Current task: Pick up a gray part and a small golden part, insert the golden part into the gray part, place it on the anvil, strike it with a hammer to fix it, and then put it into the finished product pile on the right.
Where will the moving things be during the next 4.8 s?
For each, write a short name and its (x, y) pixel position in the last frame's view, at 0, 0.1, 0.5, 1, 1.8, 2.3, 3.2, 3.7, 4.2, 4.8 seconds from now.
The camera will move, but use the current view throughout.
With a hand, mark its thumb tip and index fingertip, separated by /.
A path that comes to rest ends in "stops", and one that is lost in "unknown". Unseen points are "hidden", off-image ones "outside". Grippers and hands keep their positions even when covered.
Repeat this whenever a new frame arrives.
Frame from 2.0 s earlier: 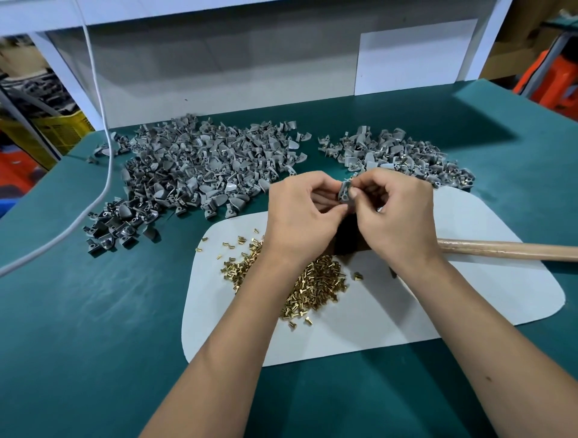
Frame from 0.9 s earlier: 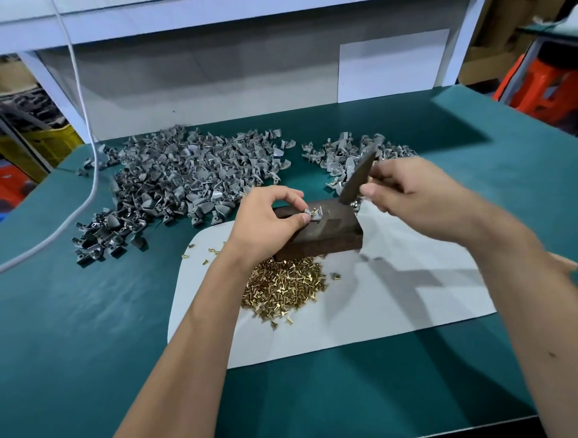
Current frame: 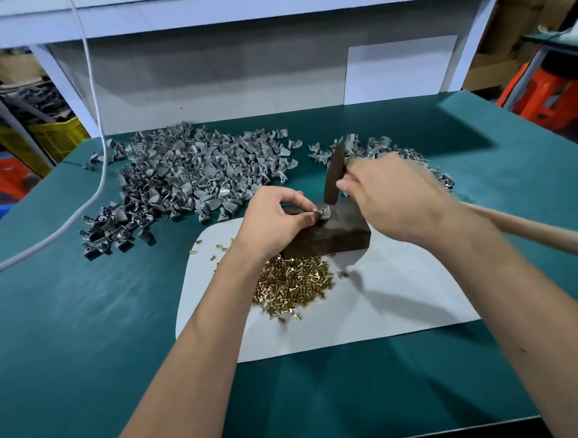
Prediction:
wooden-handled hammer: (335, 173) (344, 145) (328, 184) (342, 146) (372, 184) (470, 244) (470, 244) (470, 244) (470, 244) (368, 165)
small gray plastic part: (324, 212) (324, 213) (324, 214) (324, 213) (323, 211) (326, 207) (322, 192) (329, 190) (314, 192) (319, 206)
left hand: (315, 219)/(314, 213) (315, 217)/(313, 211) (315, 218)/(313, 213) (315, 215)/(314, 212) (315, 216)/(318, 212) (320, 210)/(322, 211) (320, 191)/(319, 197) (315, 185)/(321, 191) (308, 197)/(321, 169) (328, 215)/(325, 196)
right hand: (342, 173)/(354, 184) (343, 163)/(351, 170) (332, 188)/(341, 195) (341, 160)/(350, 168) (367, 197)/(384, 197) (379, 206)/(367, 199) (331, 208)/(328, 190) (328, 198)/(332, 182) (364, 209)/(368, 200) (377, 172)/(387, 194)

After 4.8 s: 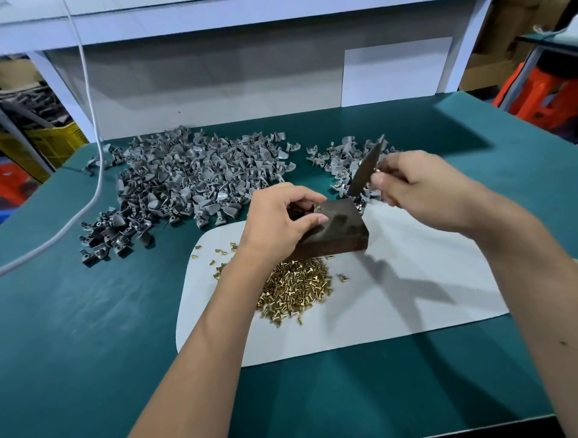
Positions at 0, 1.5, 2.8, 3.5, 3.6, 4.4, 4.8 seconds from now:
wooden-handled hammer: (365, 169) (334, 173) (344, 172) (335, 181) (334, 180) (333, 182) (382, 234)
left hand: (326, 218)/(324, 199) (324, 221)/(315, 209) (311, 215)/(315, 203) (308, 218)/(305, 212) (309, 219)/(306, 215) (308, 216)/(308, 215) (311, 212)/(314, 216)
right hand: (374, 175)/(385, 196) (339, 182)/(343, 188) (352, 180)/(362, 199) (343, 188)/(351, 204) (339, 186)/(346, 201) (337, 190)/(352, 196) (395, 243)/(399, 240)

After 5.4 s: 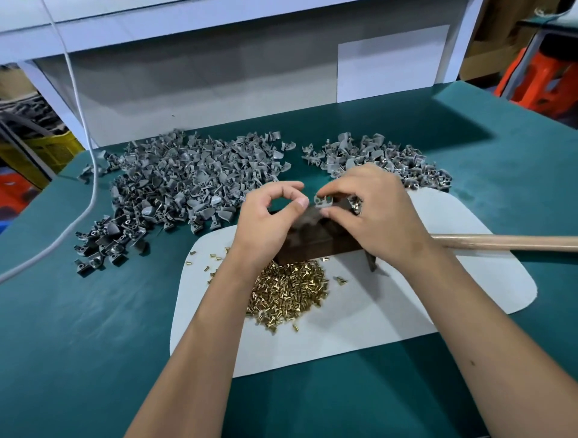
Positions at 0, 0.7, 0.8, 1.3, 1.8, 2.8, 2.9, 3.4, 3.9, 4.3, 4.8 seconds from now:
small gray plastic part: hidden hidden hidden hidden (178, 199) (306, 201) (307, 200) stops
left hand: (304, 202)/(304, 208) (212, 228)/(208, 218) (215, 219)/(203, 217) (156, 215)/(148, 211) (179, 206)/(168, 198) (302, 209)/(300, 197) (304, 209)/(302, 198) (305, 212)/(304, 186) (306, 218)/(305, 196) (310, 214)/(307, 195) (302, 199)/(308, 190)
right hand: (320, 209)/(319, 193) (281, 214)/(272, 206) (252, 225)/(247, 225) (190, 254)/(185, 247) (229, 240)/(226, 244) (316, 201)/(316, 187) (317, 201)/(316, 191) (318, 201)/(321, 189) (322, 204)/(326, 205) (321, 202)/(325, 195) (322, 193)/(319, 189)

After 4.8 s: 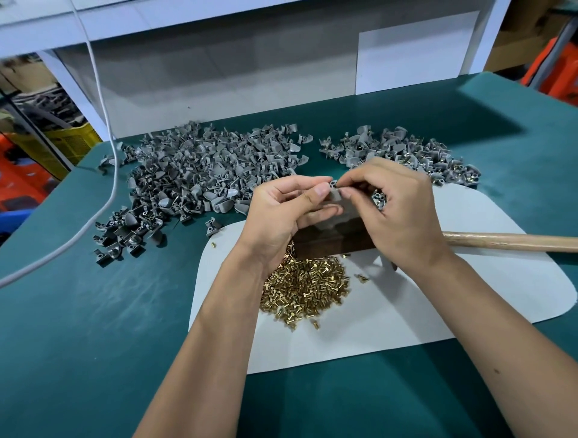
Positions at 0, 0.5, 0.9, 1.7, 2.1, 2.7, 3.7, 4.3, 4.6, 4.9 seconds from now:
wooden-handled hammer: (483, 241) (483, 241) (483, 241) (397, 239) (409, 184) (359, 178) (353, 163) (355, 180) (405, 189) (403, 235)
small gray plastic part: (333, 191) (338, 188) (341, 191) (340, 210) (338, 209) (339, 211) (339, 211) (338, 211) (341, 210) (343, 209)
left hand: (325, 193)/(330, 183) (336, 198)/(335, 185) (341, 199)/(341, 188) (337, 205)/(338, 205) (331, 214)/(329, 203) (330, 216)/(329, 212) (332, 216)/(331, 211) (330, 216)/(330, 211) (331, 211)/(335, 212) (333, 208)/(338, 212)
right hand: (345, 186)/(342, 183) (352, 184)/(349, 184) (355, 189)/(350, 188) (410, 250)/(411, 234) (417, 189)/(419, 202) (359, 183)/(382, 197) (357, 162)/(369, 173) (353, 184)/(367, 196) (398, 200)/(418, 200) (413, 236)/(421, 234)

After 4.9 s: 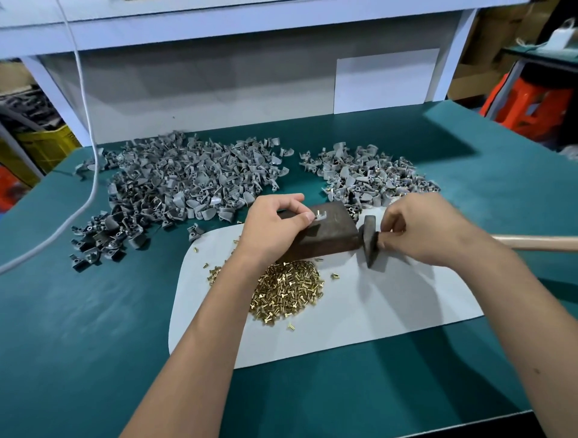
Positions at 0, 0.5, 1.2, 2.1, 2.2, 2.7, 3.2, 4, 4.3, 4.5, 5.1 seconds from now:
wooden-handled hammer: (370, 239) (434, 246) stops
small gray plastic part: (319, 217) (320, 199) hidden hidden hidden hidden hidden hidden hidden hidden hidden
small gray plastic part: hidden hidden hidden (204, 219) (204, 212) (299, 201) (310, 204) (313, 200) stops
left hand: (310, 216)/(314, 220) (295, 196)/(296, 209) (201, 223)/(186, 220) (207, 218)/(198, 214) (208, 208)/(200, 205) (296, 198)/(299, 182) (303, 206)/(311, 192) (309, 207)/(310, 191) (303, 203)/(306, 188) (300, 199)/(305, 189) (312, 207)/(310, 195)
right hand: (381, 243)/(388, 241) (315, 208)/(324, 206) (205, 249)/(217, 239) (233, 242)/(238, 245) (239, 244)/(237, 240) (313, 208)/(305, 195) (317, 209)/(321, 195) (319, 203)/(329, 203) (319, 197)/(318, 192) (326, 193)/(323, 191) (325, 196)/(322, 195)

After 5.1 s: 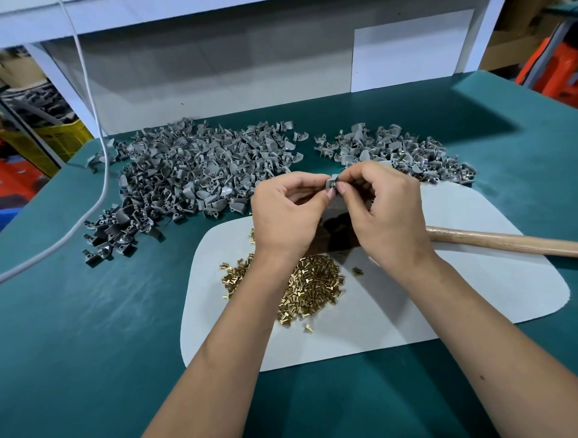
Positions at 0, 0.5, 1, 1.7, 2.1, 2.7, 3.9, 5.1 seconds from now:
wooden-handled hammer: (474, 239) (474, 239) (474, 239) (402, 186) (351, 157) (336, 175) (337, 173) (521, 261)
small gray plastic part: (331, 183) (335, 189) (329, 189) (329, 207) (329, 207) (330, 209) (330, 209) (326, 198)
left hand: (330, 196)/(328, 183) (333, 202)/(337, 190) (332, 202)/(331, 184) (325, 209)/(321, 199) (322, 211)/(319, 209) (323, 213)/(322, 209) (324, 212)/(323, 208) (317, 198)/(320, 203)
right hand: (345, 183)/(342, 182) (350, 190)/(345, 192) (344, 182)/(337, 186) (414, 193)/(415, 203) (361, 159)/(369, 191) (341, 179)/(354, 195) (347, 173)/(350, 187) (324, 203)/(324, 194)

